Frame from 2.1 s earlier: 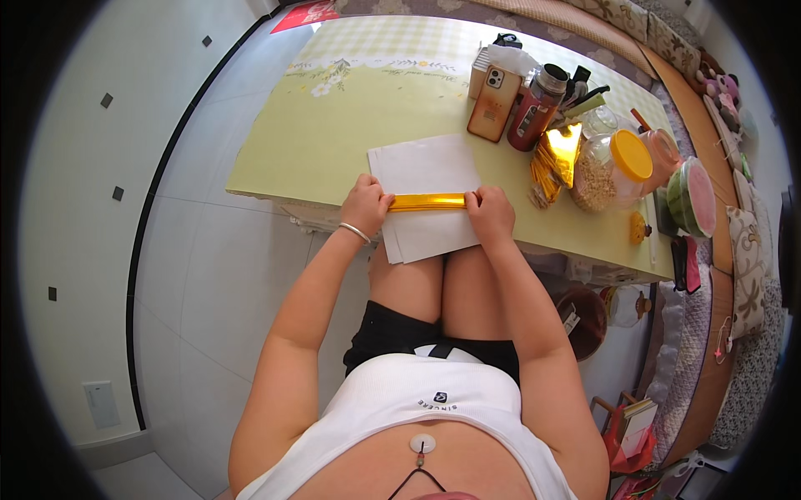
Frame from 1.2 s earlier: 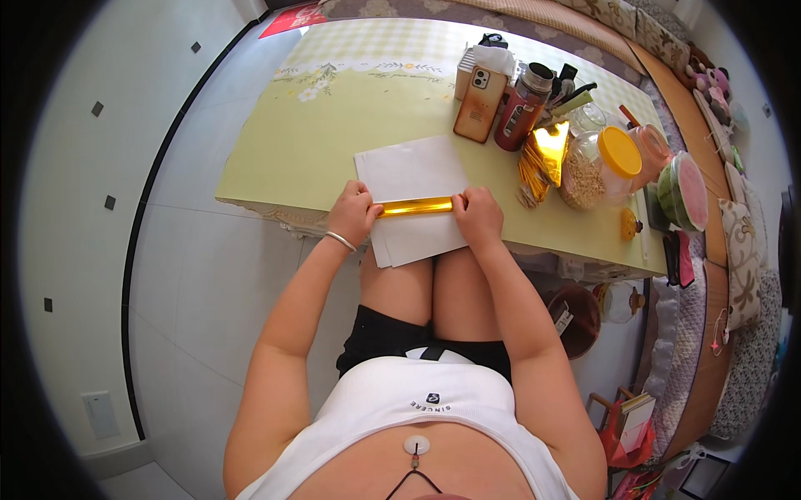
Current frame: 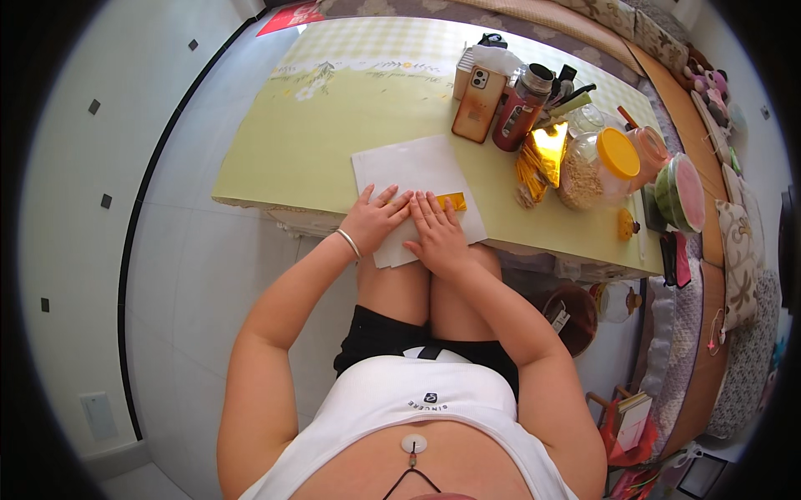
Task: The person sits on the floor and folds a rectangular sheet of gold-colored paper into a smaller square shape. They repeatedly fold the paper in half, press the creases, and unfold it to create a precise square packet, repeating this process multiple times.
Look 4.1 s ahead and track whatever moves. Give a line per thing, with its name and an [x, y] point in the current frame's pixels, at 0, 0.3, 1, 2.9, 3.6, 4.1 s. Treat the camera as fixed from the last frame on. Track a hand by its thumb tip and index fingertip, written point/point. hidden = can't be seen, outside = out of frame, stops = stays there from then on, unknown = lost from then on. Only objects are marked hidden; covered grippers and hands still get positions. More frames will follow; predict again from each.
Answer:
left hand: [391, 222]/[412, 200] [362, 236]/[372, 204] [399, 204]/[396, 203] [386, 199]/[376, 200] [430, 241]/[417, 195] [420, 246]/[413, 198]
right hand: [407, 240]/[415, 201] [444, 227]/[452, 194] [451, 207]/[451, 203] [440, 190]/[447, 189] [442, 183]/[450, 187] [421, 223]/[424, 189]

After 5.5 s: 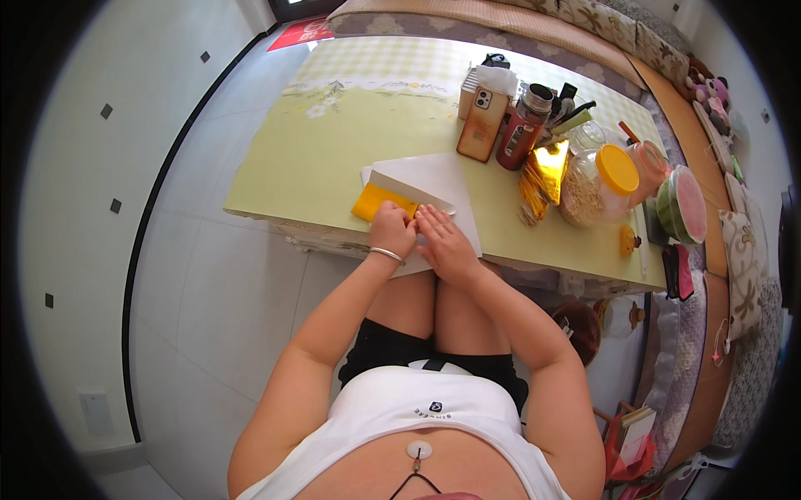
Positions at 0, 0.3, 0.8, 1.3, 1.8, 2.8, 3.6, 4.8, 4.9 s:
gold foil paper sheet: [403, 203] [405, 203] [405, 208] [403, 210] [412, 222] [413, 216] [420, 218] [406, 197] [406, 197]
left hand: [414, 220]/[407, 224] [413, 219]/[406, 224] [376, 229]/[380, 218] [372, 221]/[378, 213] [387, 243]/[396, 232] [386, 234]/[387, 223] [399, 217]/[386, 203] [366, 212]/[364, 209] [366, 212]/[365, 208]
right hand: [421, 246]/[424, 213] [413, 259]/[422, 215] [408, 267]/[399, 229] [419, 259]/[414, 228] [422, 246]/[423, 235] [417, 234]/[404, 213] [436, 193]/[422, 171] [446, 200]/[444, 198] [445, 203]/[443, 201]

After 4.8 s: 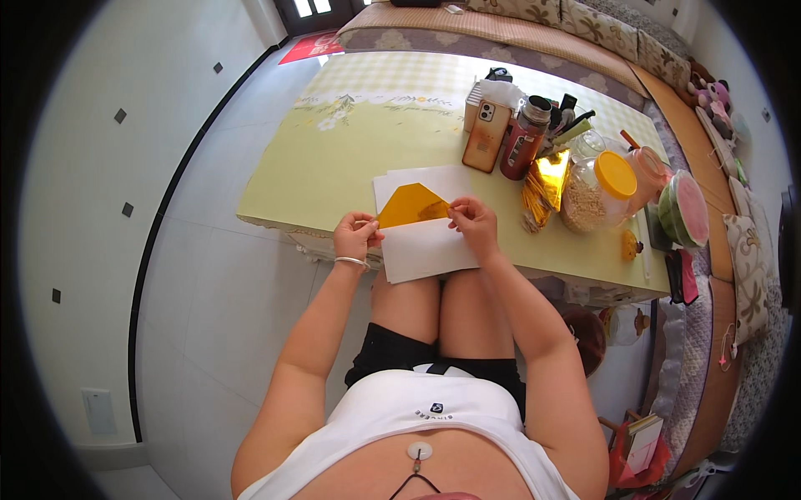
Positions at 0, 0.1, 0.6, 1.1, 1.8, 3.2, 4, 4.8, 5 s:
gold foil paper sheet: [413, 206] [413, 206] [432, 225] [529, 179] [555, 170] stops
left hand: [375, 221]/[373, 218] [374, 221]/[373, 217] [392, 221]/[391, 212] [496, 201]/[496, 201] [546, 188]/[540, 202] [391, 223]/[380, 229] [398, 221]/[398, 206] [388, 222]/[382, 196] [388, 224]/[382, 206]
right hand: [451, 210]/[449, 207] [450, 212]/[448, 210] [470, 241]/[467, 242] [545, 236]/[535, 234] [468, 287]/[467, 266] [463, 219]/[471, 226] [465, 223]/[472, 224] [461, 228]/[468, 205] [459, 220]/[474, 201]

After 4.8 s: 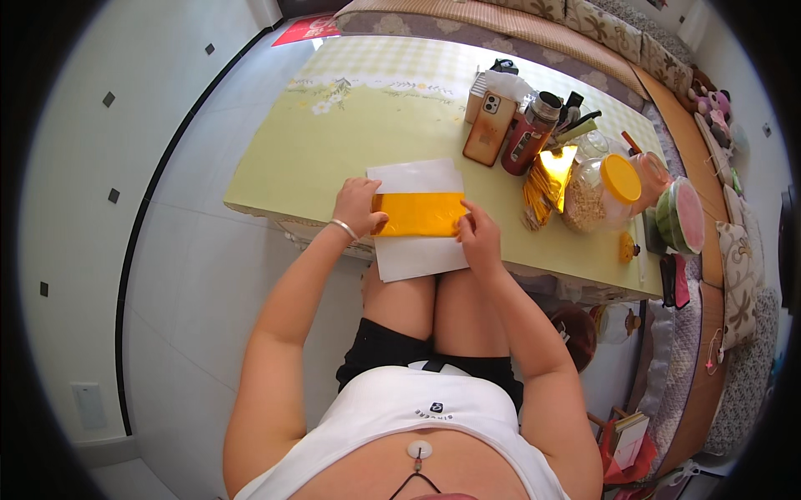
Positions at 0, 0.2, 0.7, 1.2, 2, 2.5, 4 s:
gold foil paper sheet: [419, 214] [420, 212] [419, 213] [420, 216] [424, 211] [427, 222] [430, 226]
left hand: [383, 213]/[377, 186] [382, 215]/[377, 196] [380, 205]/[381, 192] [382, 201]/[380, 206] [384, 201]/[382, 203] [387, 215]/[381, 218] [399, 242]/[422, 224]
right hand: [460, 223]/[467, 199] [457, 214]/[472, 195] [459, 204]/[464, 194] [464, 204]/[463, 210] [464, 202]/[466, 207] [463, 218]/[468, 224] [429, 250]/[432, 220]

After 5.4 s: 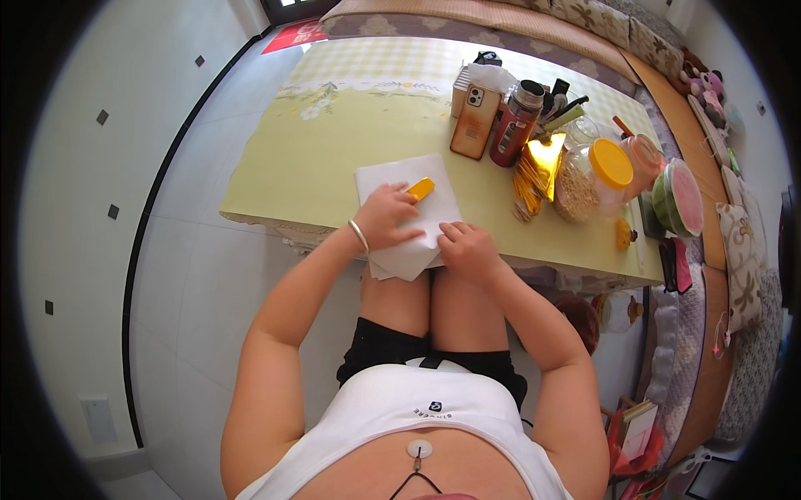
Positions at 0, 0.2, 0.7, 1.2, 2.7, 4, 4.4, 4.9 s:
gold foil paper sheet: [403, 199] [401, 204] [401, 204] [410, 220] [409, 206] [394, 202] [397, 201] [391, 204]
left hand: [413, 238]/[413, 218] [419, 266]/[415, 234] [390, 260]/[404, 243] [389, 231]/[383, 231] [405, 253]/[395, 210] [410, 217]/[401, 223] [406, 218]/[400, 225] [364, 228]/[374, 213]
right hand: [446, 247]/[445, 243] [441, 250]/[443, 249] [437, 258]/[425, 245] [436, 219]/[444, 217] [437, 235]/[437, 204] [431, 227]/[432, 200] [407, 257]/[415, 212] [413, 269]/[396, 235]

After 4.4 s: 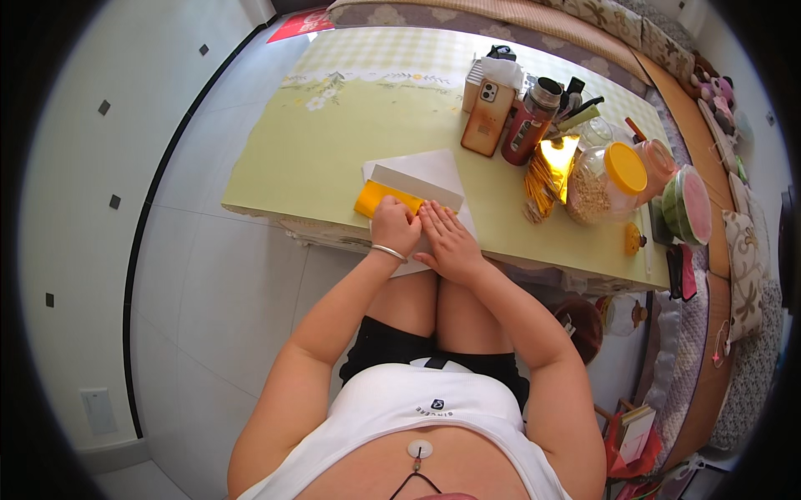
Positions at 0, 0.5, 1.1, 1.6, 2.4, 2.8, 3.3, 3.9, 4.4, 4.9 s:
gold foil paper sheet: [408, 199] [403, 202] [402, 203] [408, 211] [410, 208] [409, 212] [406, 217] [417, 205] stops
left hand: [415, 215]/[408, 222] [371, 224]/[382, 209] [383, 219]/[390, 209] [387, 237]/[397, 228] [383, 217]/[379, 211] [386, 235]/[391, 230] [368, 233]/[372, 228] [391, 216]/[387, 214] [399, 214]/[386, 214] [393, 214]/[388, 206]
right hand: [414, 255]/[425, 208] [420, 268]/[404, 232] [435, 247]/[426, 226] [415, 241]/[421, 231] [401, 236]/[412, 224] [403, 241]/[411, 224] [406, 240]/[412, 221] [418, 225]/[428, 223] [418, 226]/[426, 225] [418, 225]/[412, 206]

